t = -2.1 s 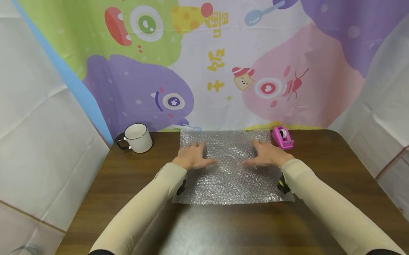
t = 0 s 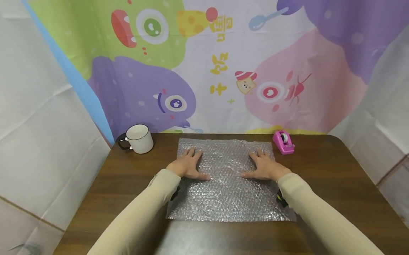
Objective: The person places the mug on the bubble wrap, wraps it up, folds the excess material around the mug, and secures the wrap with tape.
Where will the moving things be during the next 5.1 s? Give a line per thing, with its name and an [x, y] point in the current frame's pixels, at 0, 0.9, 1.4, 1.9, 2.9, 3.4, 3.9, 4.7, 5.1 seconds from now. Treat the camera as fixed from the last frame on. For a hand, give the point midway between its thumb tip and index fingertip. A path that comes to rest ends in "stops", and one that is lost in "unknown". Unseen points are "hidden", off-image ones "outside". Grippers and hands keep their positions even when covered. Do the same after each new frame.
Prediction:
bubble wrap sheet: [228, 178] [227, 188] stops
left hand: [203, 162] [202, 170] unknown
right hand: [242, 162] [242, 169] [242, 170] [246, 155] stops

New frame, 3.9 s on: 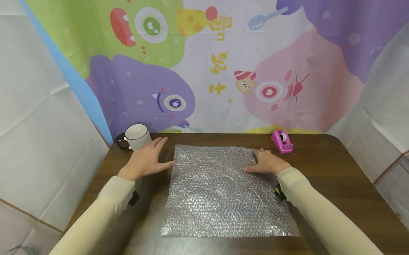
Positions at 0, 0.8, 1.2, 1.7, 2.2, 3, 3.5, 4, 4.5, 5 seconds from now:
white mug with black handle: [137, 137] [137, 137] [137, 137] [137, 137] [138, 139] [138, 140] [146, 142] [156, 143] [172, 147] [187, 155]
left hand: [170, 149] [126, 124] [120, 127] [123, 135] [127, 141] [128, 145] [135, 146] [143, 148] [157, 151] [171, 156]

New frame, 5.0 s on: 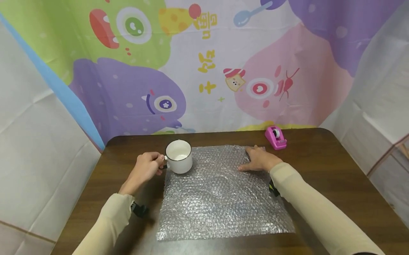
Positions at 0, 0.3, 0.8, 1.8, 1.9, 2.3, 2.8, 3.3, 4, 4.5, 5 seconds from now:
white mug with black handle: [179, 157] [185, 160] [197, 165] [213, 171] [213, 171] [217, 172] stops
left hand: [163, 159] [169, 162] [179, 166] [195, 172] [195, 172] [199, 174] [200, 173] [201, 172] [203, 172] [203, 171] [193, 172]

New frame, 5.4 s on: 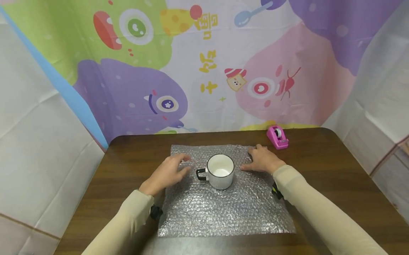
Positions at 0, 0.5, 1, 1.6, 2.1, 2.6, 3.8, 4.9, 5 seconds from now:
left hand: [190, 162] [187, 157] [188, 150] [186, 141] [179, 143] [174, 151] [177, 144] [179, 140] [180, 140]

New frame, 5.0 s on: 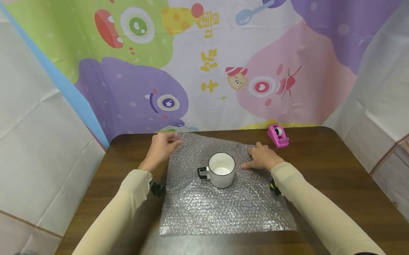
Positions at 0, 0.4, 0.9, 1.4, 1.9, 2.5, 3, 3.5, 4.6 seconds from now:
left hand: [181, 138] [183, 138] [186, 137] [190, 138] [193, 138] [196, 139] [198, 139] [202, 141] [212, 148]

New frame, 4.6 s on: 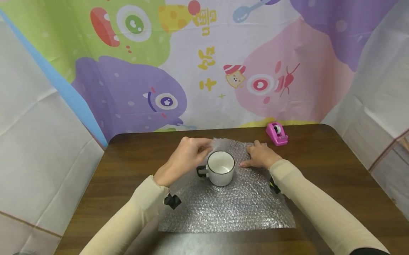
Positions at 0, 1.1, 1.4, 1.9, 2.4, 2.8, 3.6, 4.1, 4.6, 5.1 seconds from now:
left hand: [211, 146] [223, 159] [224, 161] [225, 163] [215, 160] [214, 165] [208, 167] [205, 169] stops

